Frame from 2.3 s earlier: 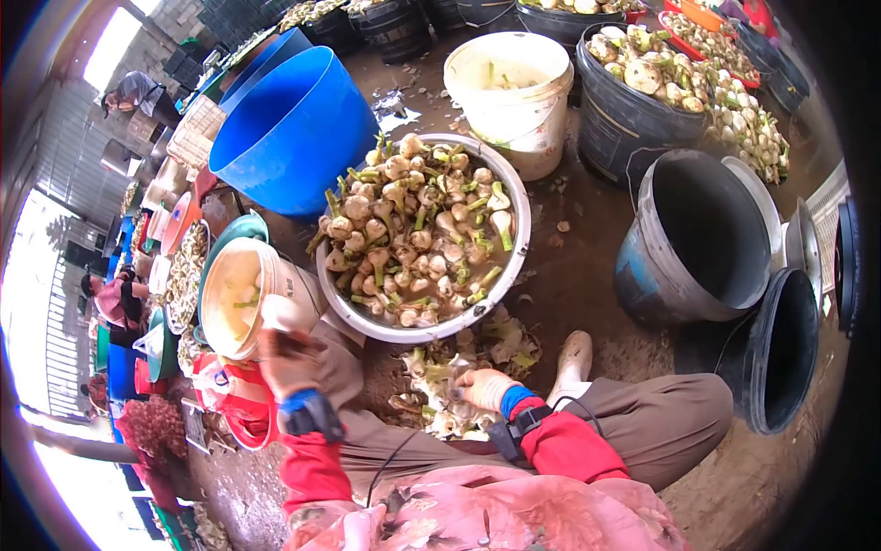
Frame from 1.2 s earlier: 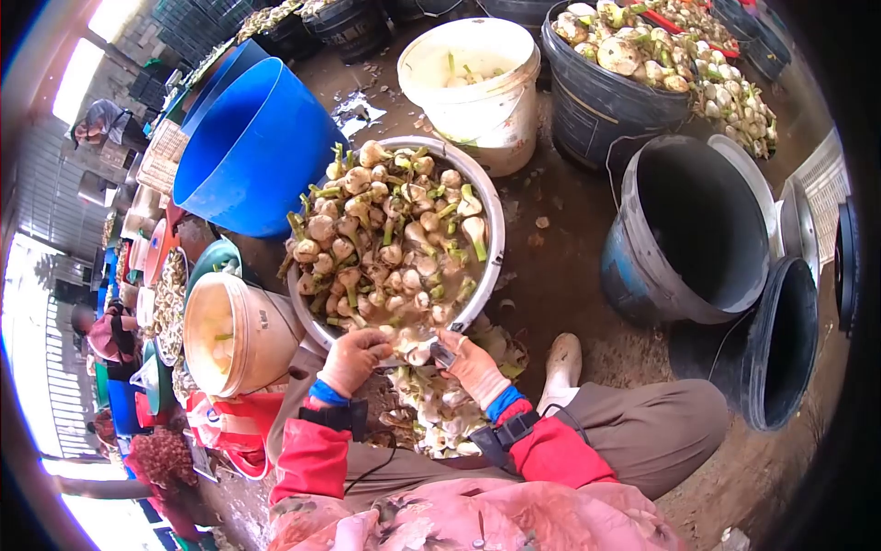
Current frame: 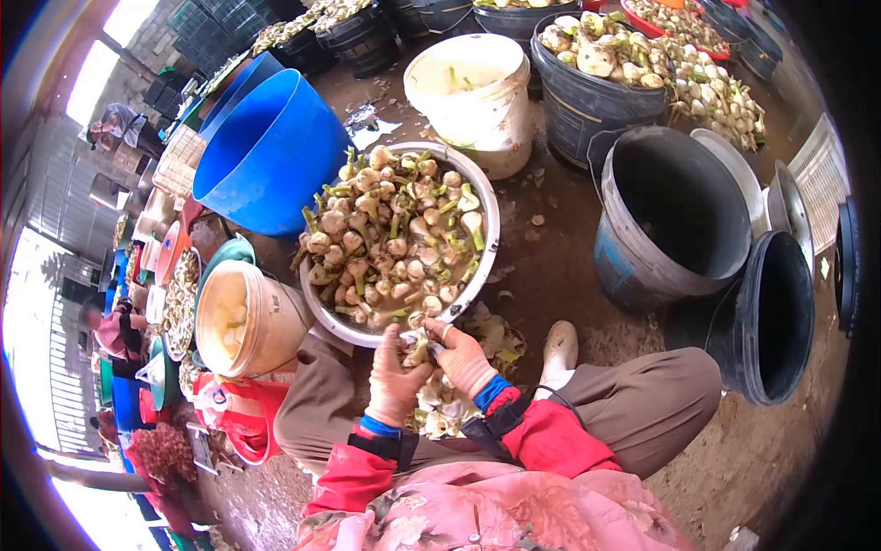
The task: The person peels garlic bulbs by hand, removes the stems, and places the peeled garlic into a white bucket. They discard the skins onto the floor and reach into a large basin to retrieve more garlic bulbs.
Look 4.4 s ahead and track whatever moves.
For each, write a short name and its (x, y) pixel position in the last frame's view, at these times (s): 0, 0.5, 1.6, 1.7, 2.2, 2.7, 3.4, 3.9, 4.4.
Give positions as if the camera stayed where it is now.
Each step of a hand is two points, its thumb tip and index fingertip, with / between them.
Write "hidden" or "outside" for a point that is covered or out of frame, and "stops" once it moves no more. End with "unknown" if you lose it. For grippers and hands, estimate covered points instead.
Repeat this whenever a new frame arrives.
garlic bulb with short green stem: (414, 353) (387, 361) (416, 347) (418, 347) (398, 350) (397, 371) (395, 366) (376, 359) (411, 245)
small peeling knife: (435, 347) (430, 352) (433, 347) (434, 345) (427, 344) (437, 342) (416, 370) (464, 322) hidden
left hand: (422, 359)/(400, 329) (379, 362)/(388, 342) (428, 360)/(405, 329) (434, 365)/(403, 325) (370, 347)/(409, 351) (394, 352)/(400, 339) (396, 346)/(393, 332) (353, 348)/(375, 354) (381, 234)/(406, 234)
right hand: (428, 344)/(422, 322) (432, 354)/(428, 335) (426, 345)/(422, 329) (428, 345)/(424, 328) (419, 345)/(411, 326) (434, 337)/(430, 319) (422, 372)/(405, 345) (460, 313)/(454, 288) (447, 386)/(432, 375)

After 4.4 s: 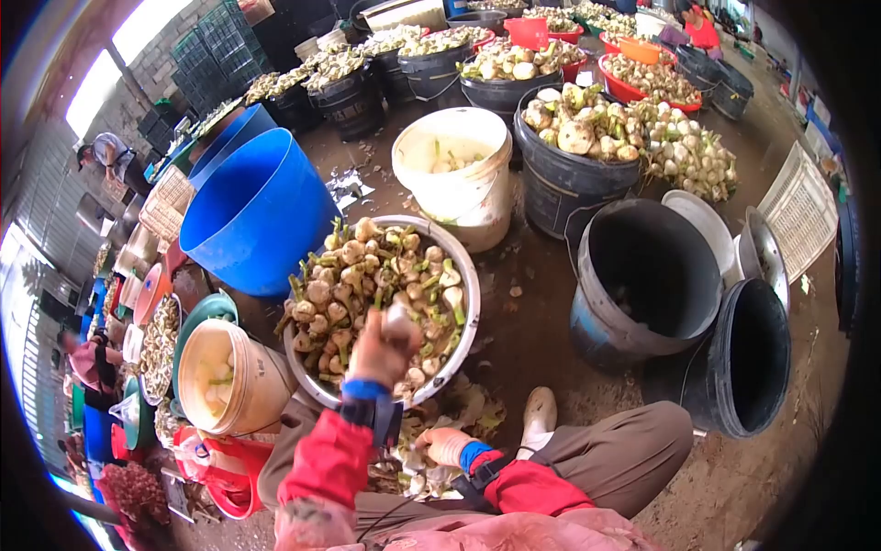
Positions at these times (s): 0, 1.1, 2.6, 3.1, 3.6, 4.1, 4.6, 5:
garlic bulb with long green stem: hidden (407, 375) (413, 413) (401, 430) (375, 411) (420, 409) (426, 142) hidden
small peeling knife: hidden (437, 396) (438, 400) (428, 409) (471, 379) (436, 400) (427, 419) (422, 408)
strip of garlic skin: hidden hidden hidden (419, 422) (470, 361) hidden hidden hidden
left hand: (369, 311)/(393, 312) (408, 371)/(411, 363) (385, 409)/(413, 414) (406, 423)/(405, 417) (350, 407)/(358, 406) (398, 410)/(398, 401) (389, 191)/(408, 195) (444, 356)/(431, 346)
right hand: (431, 452)/(416, 442) (434, 395)/(430, 382) (435, 392)/(425, 384) (423, 412)/(419, 399) (466, 375)/(463, 356) (437, 402)/(431, 384) (438, 426)/(418, 417) (440, 414)/(429, 409)

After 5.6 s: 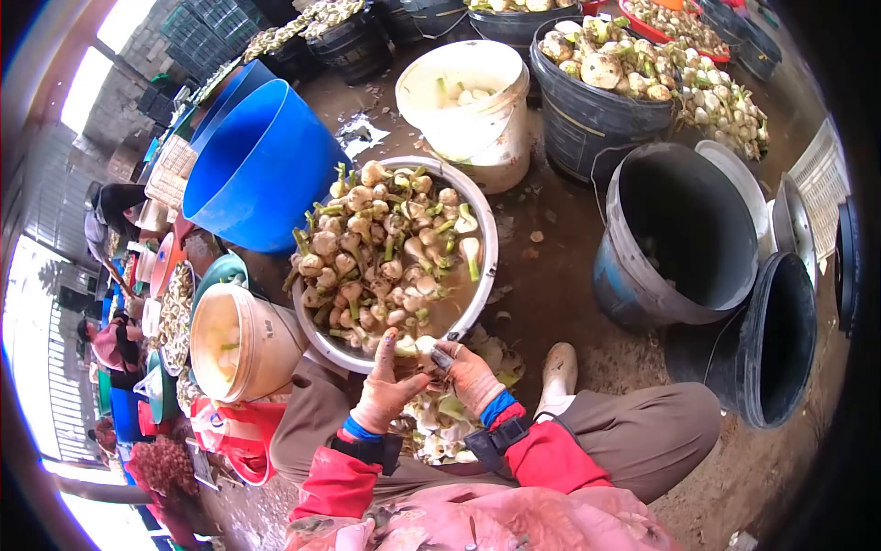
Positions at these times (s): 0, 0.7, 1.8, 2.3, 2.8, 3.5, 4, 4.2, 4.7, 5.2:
garlic bulb with green stem: (416, 350) (420, 375) (409, 372) (414, 375) (411, 390) (400, 373) (399, 251) (386, 49) hidden hidden
small peeling knife: (440, 358) (434, 366) (438, 375) (440, 367) (431, 379) (434, 386) (436, 387) hidden hidden hidden
left hand: (426, 377)/(393, 331) (438, 391)/(412, 357) (378, 379)/(409, 358) (420, 388)/(408, 361) (414, 386)/(410, 377) (366, 366)/(379, 372) (362, 248)/(385, 249) (329, 106)/(378, 95) (211, 347)/(212, 336) (220, 356)/(220, 346)
right hand: (436, 353)/(433, 346) (431, 360)/(422, 347) (429, 378)/(421, 350) (433, 369)/(430, 348) (426, 377)/(418, 358) (437, 391)/(423, 369) (439, 395)/(433, 378) (441, 382)/(436, 367) (448, 384)/(447, 372) (459, 388)/(460, 378)

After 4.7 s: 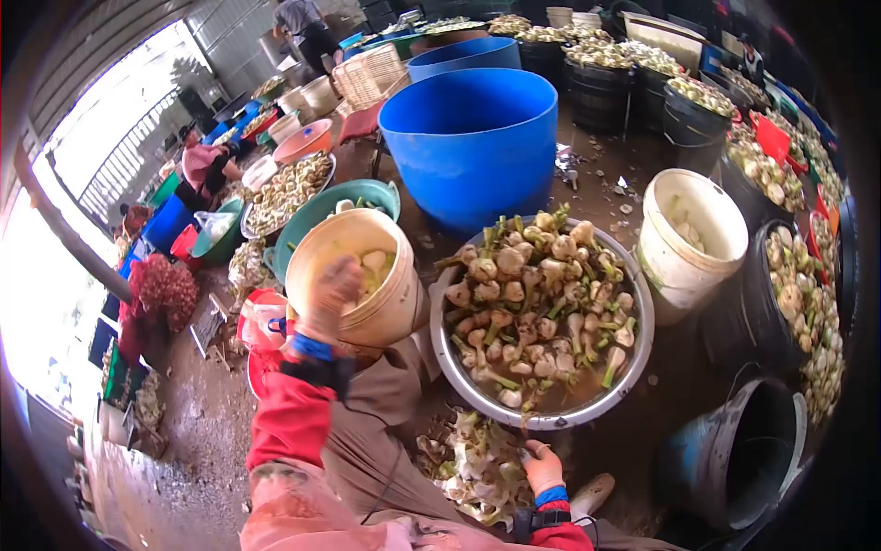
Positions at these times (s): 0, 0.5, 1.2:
left hand: (349, 275)/(355, 264) (325, 272)/(331, 262) (369, 290)/(369, 293)

